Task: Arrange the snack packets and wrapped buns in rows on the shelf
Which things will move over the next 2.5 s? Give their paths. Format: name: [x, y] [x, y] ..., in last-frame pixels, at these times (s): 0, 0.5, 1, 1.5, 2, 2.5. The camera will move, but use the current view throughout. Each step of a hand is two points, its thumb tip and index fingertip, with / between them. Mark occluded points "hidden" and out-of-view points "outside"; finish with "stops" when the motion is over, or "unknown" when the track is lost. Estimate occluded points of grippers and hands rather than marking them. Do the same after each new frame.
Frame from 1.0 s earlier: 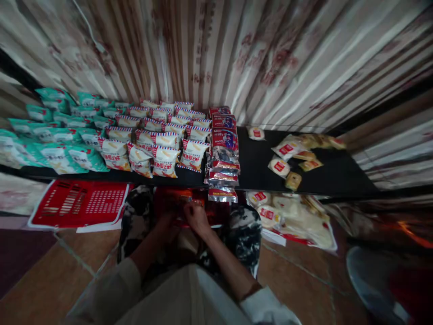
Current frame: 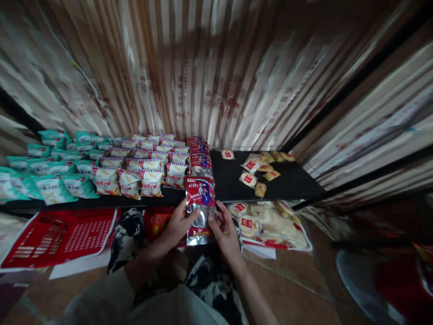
red and silver snack packet: [200, 209] [218, 185] [213, 184] [205, 172] stops
left hand: [201, 208]/[199, 200] [207, 187]/[206, 179] [205, 192]/[205, 184] [196, 182]/[200, 177] [199, 185]/[201, 178] [199, 184]/[201, 172]
right hand: [211, 216]/[215, 201] [227, 192]/[231, 183] [223, 189]/[223, 183] [214, 176]/[211, 171] [212, 179]/[211, 172] [209, 178]/[208, 171]

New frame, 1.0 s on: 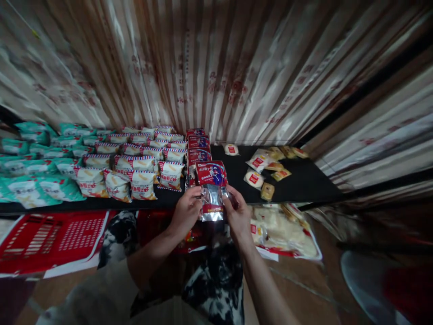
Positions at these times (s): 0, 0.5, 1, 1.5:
red and silver snack packet: [212, 190] [203, 174] stops
left hand: [202, 201]/[202, 189] [192, 186]/[198, 180] [196, 190]/[199, 181] [196, 189]/[199, 174]
right hand: [224, 196]/[225, 188] [213, 179]/[211, 173] [212, 182]/[211, 174] [209, 181]/[207, 172]

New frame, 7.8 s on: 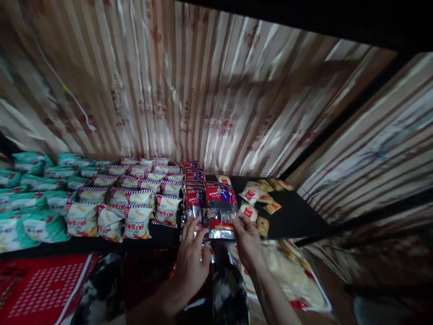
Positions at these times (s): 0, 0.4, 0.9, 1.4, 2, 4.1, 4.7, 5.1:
red and silver snack packet: [221, 210] [201, 176] [194, 173] stops
red and silver snack packet: hidden hidden hidden hidden hidden hidden [177, 273] [203, 256]
left hand: [202, 244]/[209, 231] [210, 224]/[209, 208] [207, 218]/[206, 205] [208, 217]/[206, 204] [182, 265]/[193, 256] [172, 291]/[171, 298] [146, 271]/[152, 253] [193, 275]/[189, 258]
right hand: [232, 215]/[235, 214] [207, 175]/[211, 170] [200, 170]/[200, 168] [197, 172]/[198, 170] [222, 211]/[220, 205] unknown

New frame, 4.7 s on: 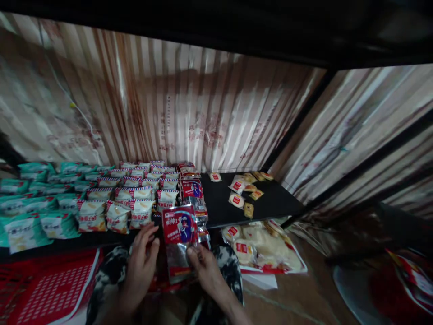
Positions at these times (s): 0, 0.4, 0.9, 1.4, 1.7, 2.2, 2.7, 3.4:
red and silver snack packet: [180, 242] [199, 228] [210, 211] [197, 175] [191, 174] [190, 172] [189, 177] [188, 176]
left hand: [156, 240]/[158, 230] [192, 241]/[188, 233] [204, 222]/[197, 208] [194, 190]/[198, 183] [191, 189]/[195, 183] [190, 190]/[193, 182] [195, 202]/[201, 198] [196, 203]/[202, 201]
right hand: [188, 248]/[182, 252] [205, 233]/[200, 232] [220, 209]/[221, 202] [205, 175]/[203, 173] [200, 173]/[198, 171] [198, 173]/[196, 170] stops

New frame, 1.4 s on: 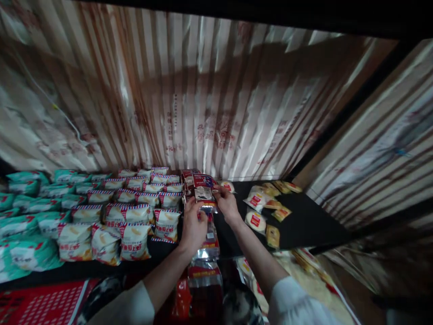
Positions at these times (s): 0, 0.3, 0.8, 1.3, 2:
red and silver snack packet: [204, 191] [197, 187] [195, 186] [194, 190] [193, 189]
left hand: [200, 212]/[206, 204] [196, 210]/[201, 201] [194, 211]/[199, 201] [202, 229]/[209, 223] [203, 232]/[210, 228]
right hand: [215, 191]/[213, 187] [209, 187]/[206, 184] [206, 186]/[203, 182] [202, 188]/[201, 183] [206, 192]/[204, 187]

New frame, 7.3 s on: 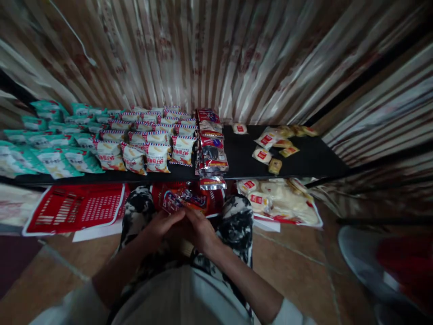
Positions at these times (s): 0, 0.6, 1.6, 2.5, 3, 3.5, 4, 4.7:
red and silver snack packet: [183, 202] [200, 190] [230, 175] [213, 187] [228, 184] [232, 156] [217, 135] [212, 134]
left hand: [183, 212]/[189, 212] [191, 200]/[190, 200] [216, 189]/[210, 179] [216, 181]/[215, 184] [232, 184]/[232, 186] [228, 160]/[217, 149] [213, 144]/[211, 136] [212, 151]/[214, 144]
right hand: [184, 226]/[178, 209] [205, 194]/[201, 193] [240, 188]/[235, 183] [229, 189]/[227, 177] [240, 187]/[237, 180] [245, 154]/[248, 146] [225, 136]/[225, 130] [220, 139]/[220, 135]

